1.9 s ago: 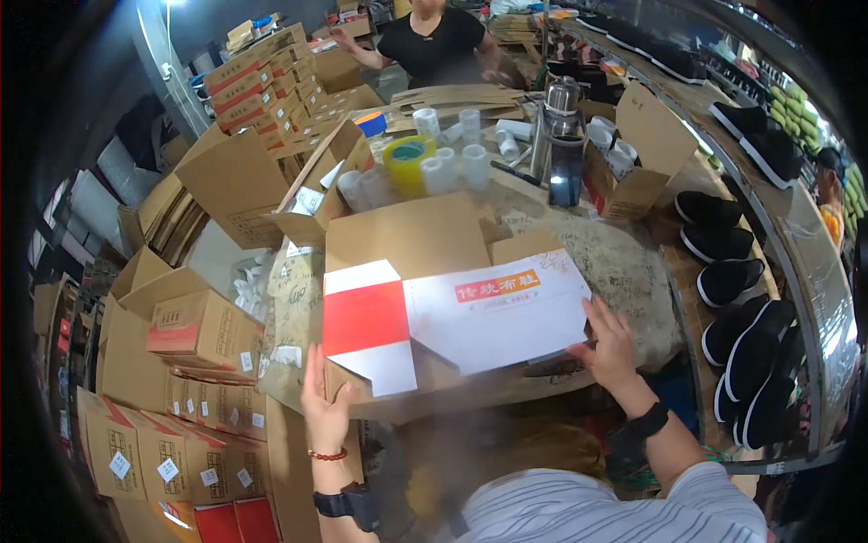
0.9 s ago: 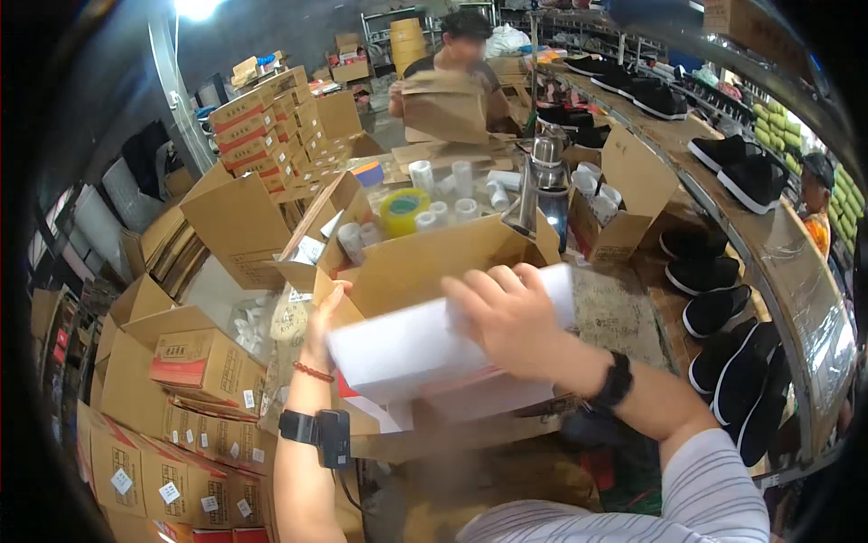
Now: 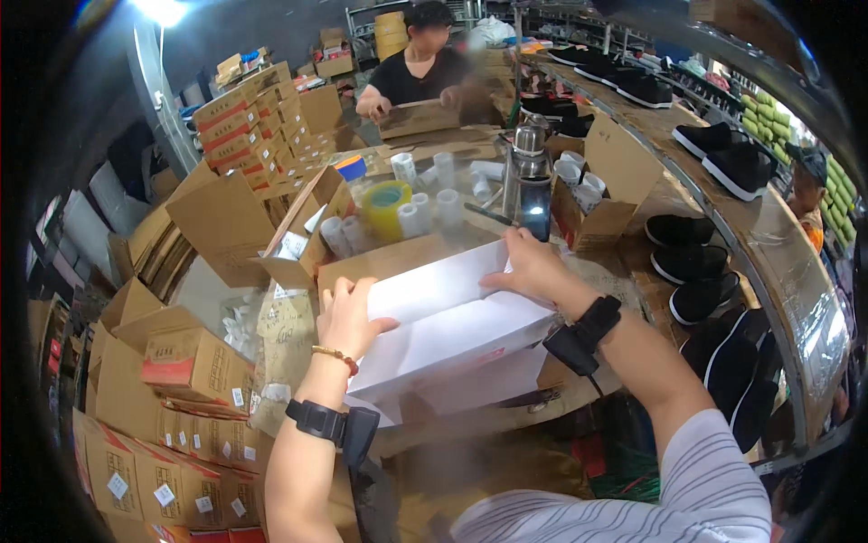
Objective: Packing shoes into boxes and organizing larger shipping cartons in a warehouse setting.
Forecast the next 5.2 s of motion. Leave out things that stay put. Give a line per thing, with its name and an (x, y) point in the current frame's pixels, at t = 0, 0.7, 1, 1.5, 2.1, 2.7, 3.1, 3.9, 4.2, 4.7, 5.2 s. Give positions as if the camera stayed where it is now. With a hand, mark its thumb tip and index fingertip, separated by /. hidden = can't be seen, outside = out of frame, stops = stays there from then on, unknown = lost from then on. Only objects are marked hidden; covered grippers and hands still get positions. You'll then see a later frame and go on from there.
white and orange shoe box: (445, 319) (439, 298) (441, 296) (439, 303) (415, 339) (307, 358) (378, 329) (379, 323) (390, 327) (389, 317) (407, 330)
pair of black shoes: (727, 156) (727, 156) (723, 150) (669, 148) (646, 290) (415, 298) (367, 335) (373, 338) (387, 332) (387, 332) hidden
left hand: (389, 327)/(372, 285) (394, 345)/(383, 300) (402, 343)/(393, 298) (404, 339)/(392, 300) (484, 368)/(486, 340) (387, 362)/(387, 346) (289, 349)/(280, 338) (337, 336)/(311, 312) (325, 340)/(296, 308) (324, 331)/(295, 298) (314, 362)/(326, 355)
right hand: (487, 283)/(507, 241) (680, 113)/(693, 124) (709, 142)/(731, 116) (668, 104)/(671, 115) (593, 323)/(576, 315) (466, 307)/(476, 300) (414, 319)/(390, 282) (416, 315)/(395, 310) (456, 268)/(462, 253) (476, 285)/(463, 250) (487, 263)/(483, 256)

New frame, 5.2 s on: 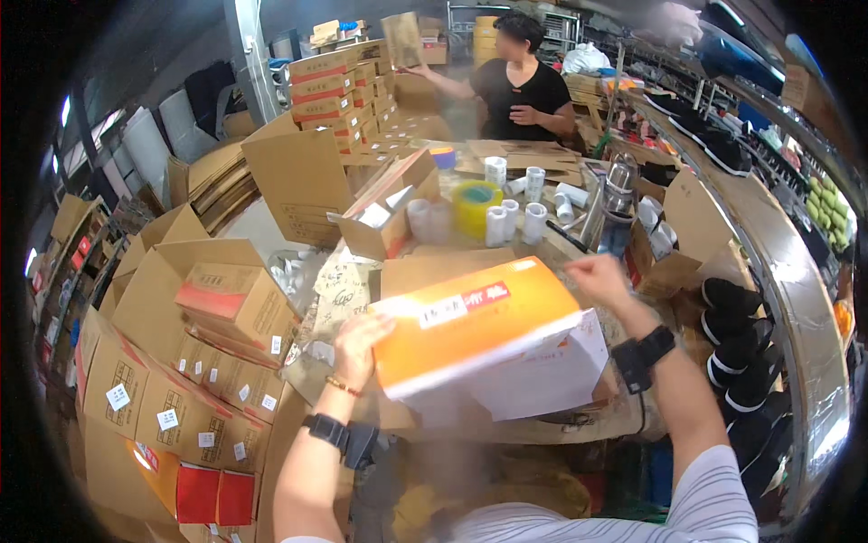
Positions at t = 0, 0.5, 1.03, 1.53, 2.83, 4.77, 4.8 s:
white and orange shoe box: (475, 323) (465, 319) (475, 353) (186, 531) hidden hidden hidden
left hand: (376, 330)/(390, 326) (426, 371)/(437, 307) (428, 417)/(415, 388) outside outside outside outside
right hand: (565, 280)/(561, 272) (531, 334)/(501, 288) (560, 360)/(549, 320) (378, 500)/(333, 448) (588, 517)/(588, 515) outside outside

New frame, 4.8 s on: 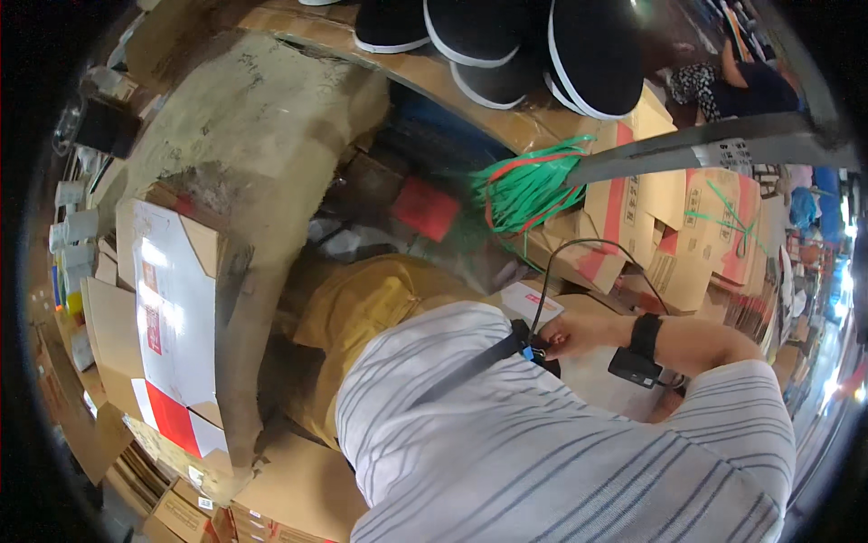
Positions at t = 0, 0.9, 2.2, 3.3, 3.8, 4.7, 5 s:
white and orange shoe box: (165, 323) (165, 323) (116, 349) (119, 356) (117, 367) (170, 509) (139, 480)
left hand: (396, 488)/(393, 482) (223, 456)/(204, 472) (127, 400)/(91, 400) (111, 406)/(102, 393) (107, 409)/(86, 404) (190, 490)/(175, 492) (148, 445)/(128, 452)
right hand: (547, 360)/(549, 354) (231, 278)/(168, 228) (94, 369)/(87, 371) (82, 270)/(80, 241) (85, 250)/(75, 234) (205, 282)/(178, 246) (232, 275)/(197, 219)

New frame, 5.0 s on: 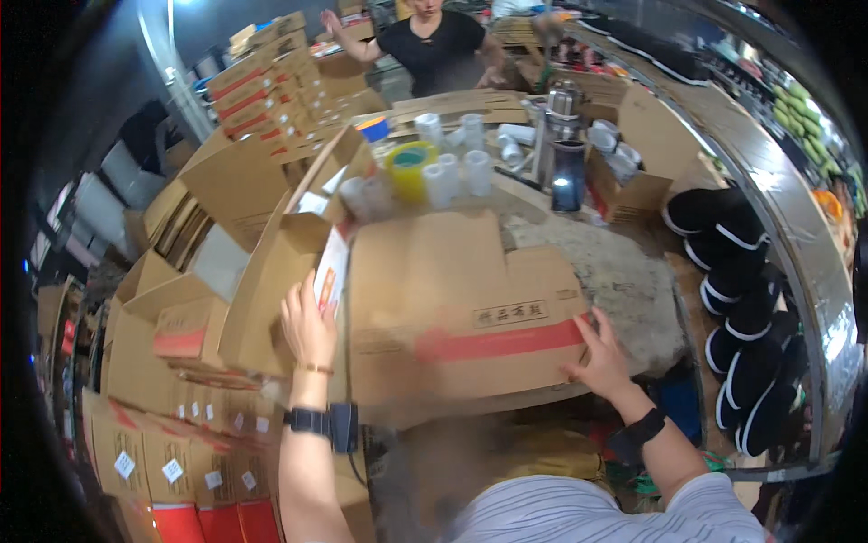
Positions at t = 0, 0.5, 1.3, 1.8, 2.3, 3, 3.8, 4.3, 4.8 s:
brown shoe box with red stripe: (468, 310) (474, 306) (456, 269) (487, 288) (473, 269) (474, 267) (470, 267) stops
pair of black shoes: (708, 228) (708, 228) (708, 228) (708, 228) (708, 228) (671, 259) (656, 299) (607, 267) (475, 284)
left hand: (329, 304)/(311, 274) (349, 379)/(333, 338) (380, 291)/(345, 235) (396, 296)/(381, 257) (424, 296)/(417, 261) (428, 295)/(422, 257) (573, 356)/(573, 319) (419, 293)/(422, 283) (415, 291)/(385, 242)
right hand: (560, 366)/(580, 319) (549, 364)/(564, 315) (495, 251)/(490, 241) (532, 254)/(534, 206) (681, 206)/(682, 206) (666, 256)/(678, 255) (673, 306)/(649, 290) (594, 289)/(580, 273) (580, 228)/(578, 221)

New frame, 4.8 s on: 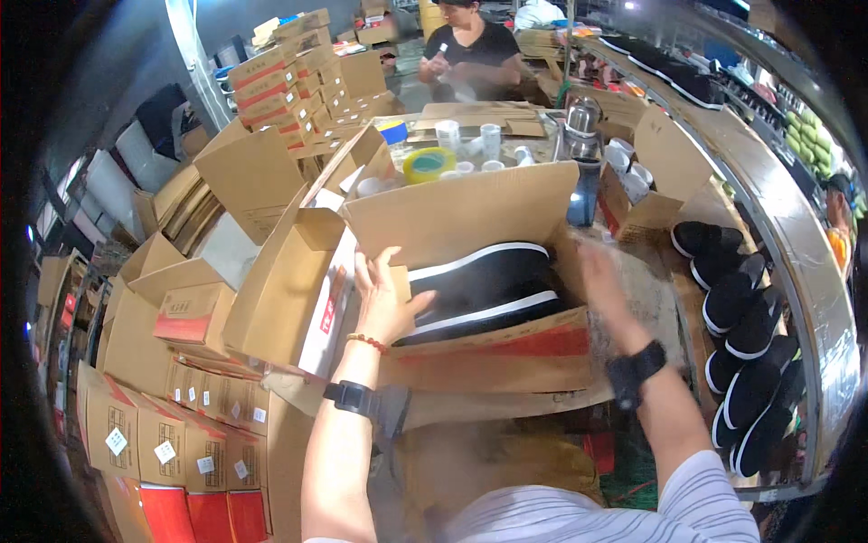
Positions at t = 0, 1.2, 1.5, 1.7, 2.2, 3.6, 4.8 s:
brown shoe box with red stripe: (468, 271) (486, 310) (331, 318) (144, 455) hidden (64, 406) (64, 406)
brown shoe box with red stripe: (488, 369) (488, 369) (488, 369) (488, 369) (488, 369) (479, 330) (485, 285)
left hand: (417, 296)/(391, 245) (439, 371)/(423, 306) (464, 430)/(418, 379) (267, 524)/(238, 472) unknown
right hand: (583, 243)/(582, 235) (584, 308)/(573, 291) (513, 398)/(473, 344) (439, 424)/(405, 347) (418, 417)/(392, 411) (595, 362)/(591, 305) (537, 264)/(549, 208)

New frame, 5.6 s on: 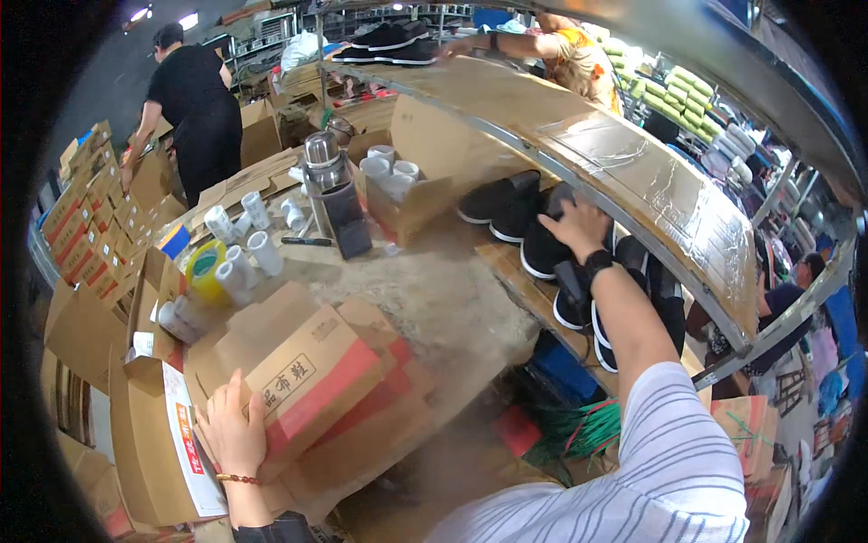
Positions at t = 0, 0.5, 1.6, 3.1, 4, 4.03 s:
brown shoe box with red stripe: (292, 373) (273, 361) (243, 371) (255, 357) hidden hidden
pair of black shoes: (563, 238) (529, 276) (223, 418) hidden hidden hidden
left hand: (256, 399)/(235, 373) (292, 426)/(280, 402) (209, 416)/(188, 383) (285, 480)/(188, 499) unknown
right hand: (550, 216)/(565, 209) (536, 262)/(522, 259) (310, 348)/(314, 339) (391, 344)/(360, 343) (332, 420)/(315, 396) (331, 421)/(315, 396)

